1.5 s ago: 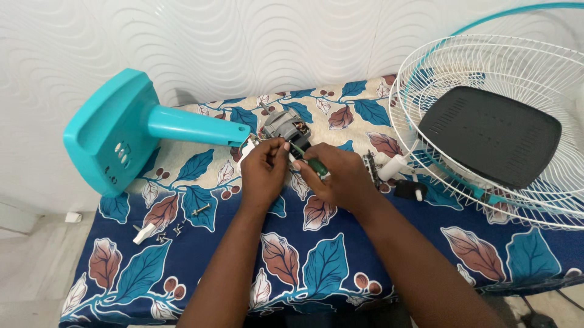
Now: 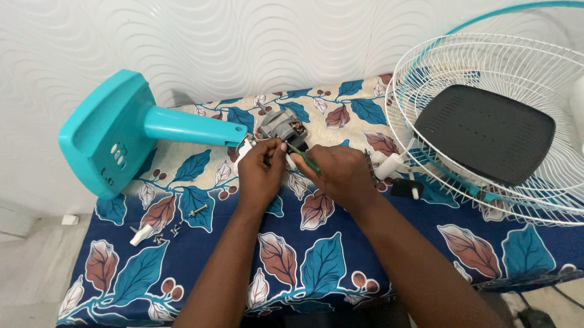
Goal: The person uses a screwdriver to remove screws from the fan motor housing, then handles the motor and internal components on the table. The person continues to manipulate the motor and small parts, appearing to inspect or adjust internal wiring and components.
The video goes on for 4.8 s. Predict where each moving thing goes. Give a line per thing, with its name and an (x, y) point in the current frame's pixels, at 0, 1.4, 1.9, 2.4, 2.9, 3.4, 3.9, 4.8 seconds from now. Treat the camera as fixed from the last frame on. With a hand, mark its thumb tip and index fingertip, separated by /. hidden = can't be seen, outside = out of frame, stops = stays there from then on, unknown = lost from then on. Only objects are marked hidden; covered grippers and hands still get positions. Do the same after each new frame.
green-handled screwdriver: (306, 159) (301, 157) (303, 161) (303, 160) (326, 148) (318, 149) (316, 148) (324, 143)
left hand: (283, 147)/(282, 143) (283, 147)/(282, 144) (283, 147)/(282, 144) (283, 148)/(282, 143) (287, 152)/(282, 139) (297, 169)/(281, 147) (298, 168)/(279, 148) (299, 174)/(283, 144)
right hand: (293, 161)/(312, 161) (295, 163)/(301, 156) (293, 168)/(298, 152) (291, 161)/(297, 151) (311, 139)/(314, 135) (299, 155)/(310, 139) (298, 149)/(309, 137) (303, 144)/(316, 133)

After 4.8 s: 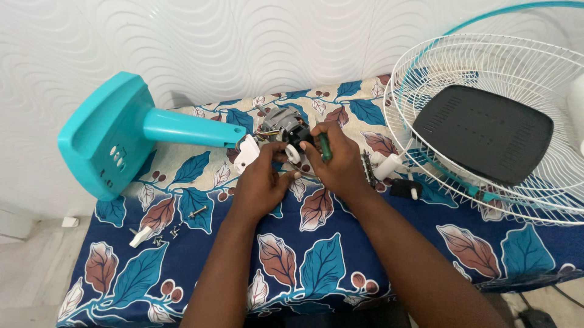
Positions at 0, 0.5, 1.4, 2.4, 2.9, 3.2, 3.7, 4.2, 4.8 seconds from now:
green-handled screwdriver: (323, 144) (323, 145) (321, 145) (321, 147) (312, 156) (305, 158) (302, 157) (303, 158) (303, 162)
left hand: (298, 175)/(283, 145) (285, 152)/(279, 149) (283, 154)/(282, 153) (285, 165)/(278, 155) (293, 168)/(284, 144) (293, 169)/(280, 145) (288, 163)/(266, 142) (265, 155)/(251, 136) (252, 151)/(236, 137)
right hand: (303, 145)/(316, 134) (299, 147)/(313, 135) (299, 149)/(313, 135) (297, 157)/(312, 137) (301, 155)/(306, 139) (297, 159)/(298, 146) (302, 168)/(295, 152) (302, 170)/(296, 154) (301, 171)/(294, 157)

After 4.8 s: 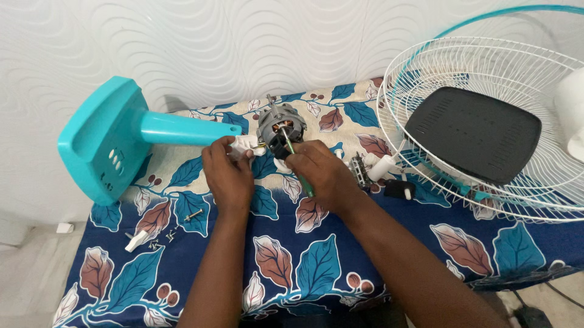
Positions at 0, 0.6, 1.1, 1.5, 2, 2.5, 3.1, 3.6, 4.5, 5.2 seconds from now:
green-handled screwdriver: (297, 164) (288, 171) (293, 171) (297, 167) (313, 162) (309, 164) (310, 165) (300, 164) stops
grey metal fan motor: (280, 127) (276, 134) (278, 133) (281, 135) (277, 138) (276, 143) (277, 151) (275, 151) (275, 149) (274, 146)
left hand: (247, 155)/(231, 141) (291, 170)/(247, 120) (290, 166)/(254, 125) (281, 166)/(266, 131) (277, 165)/(257, 139) (287, 169)/(255, 149) (287, 191)/(254, 127) (285, 186)/(254, 126) (299, 183)/(257, 127) (282, 159)/(277, 149)
right hand: (296, 173)/(289, 160) (291, 185)/(281, 170) (289, 180)/(285, 166) (289, 173)/(287, 164) (295, 169)/(300, 147) (299, 169)/(303, 151) (297, 172)/(300, 148) (318, 166)/(301, 150) (326, 143)/(325, 137) (368, 176)/(372, 171)

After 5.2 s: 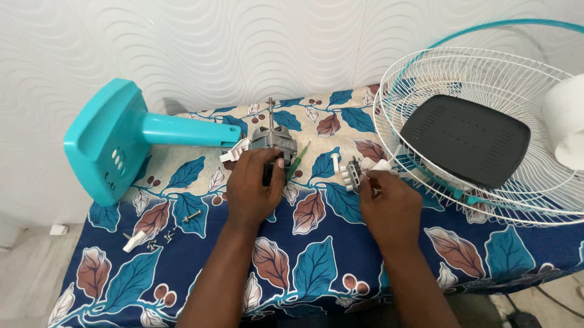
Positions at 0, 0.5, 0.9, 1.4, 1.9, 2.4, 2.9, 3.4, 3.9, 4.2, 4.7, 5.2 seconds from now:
push-button speed switch: (352, 174) (348, 175) (347, 176) (348, 166) stops
white cylindrical capacitor: (380, 168) (380, 168) (380, 168) (380, 168) (380, 168) (380, 168) (380, 168) (380, 168) (380, 168) (380, 171) (311, 180) (297, 178)
black gearbox cover with white pin: (399, 192) (399, 192) (399, 192) (399, 192) (399, 192) (399, 192) (399, 192) (390, 191) (383, 190) (379, 190) (342, 191) (310, 170)
left hand: (280, 161)/(276, 151) (272, 159)/(269, 152) (258, 154)/(254, 146) (257, 153)/(253, 146) (257, 153)/(253, 146) (255, 153)/(252, 145) (255, 153)/(252, 146) (254, 153)/(251, 145) (241, 150)/(236, 143) (230, 148)/(225, 142) stops
right hand: (364, 178)/(368, 174) (353, 185)/(360, 178) (346, 193)/(356, 172) (356, 183)/(356, 176) (369, 179)/(373, 172) (354, 188)/(368, 161) (358, 183)/(378, 155) (372, 179)/(376, 178) (380, 189)/(383, 179) (374, 189)/(381, 180) (330, 198)/(337, 185) (308, 187)/(303, 164)

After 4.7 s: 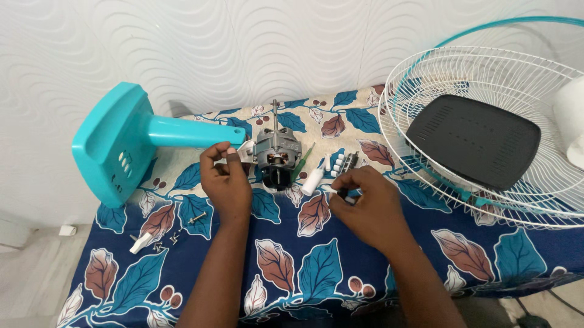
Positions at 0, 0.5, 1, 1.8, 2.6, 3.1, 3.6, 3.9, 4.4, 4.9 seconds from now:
white cylindrical capacitor: (312, 181) (299, 179) stops
black gearbox cover with white pin: (344, 192) (311, 171) (316, 175) (317, 174) hidden hidden hidden hidden hidden hidden
right hand: (332, 199)/(339, 186) (309, 188)/(305, 165) (317, 179)/(315, 170) (351, 169)/(357, 158) (278, 184)/(280, 174) (283, 190)/(283, 182) (279, 193)/(283, 182) (279, 185)/(282, 176) (296, 188)/(282, 173) (292, 178)/(288, 170)

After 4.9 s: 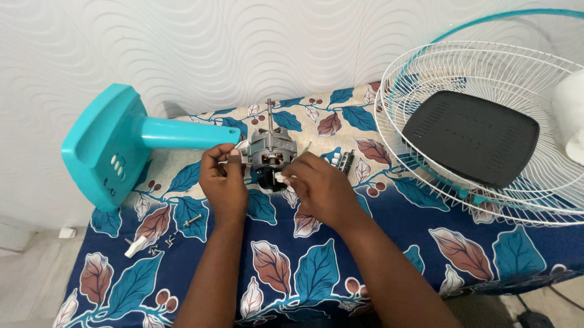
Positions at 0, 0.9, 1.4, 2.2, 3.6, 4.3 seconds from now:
black gearbox cover with white pin: hidden hidden hidden (318, 170) (321, 153) (293, 174)
right hand: (289, 179)/(285, 171) (281, 194)/(272, 181) (281, 195)/(277, 181) (318, 155)/(319, 148) (321, 159)/(326, 147) (291, 178)/(299, 165)

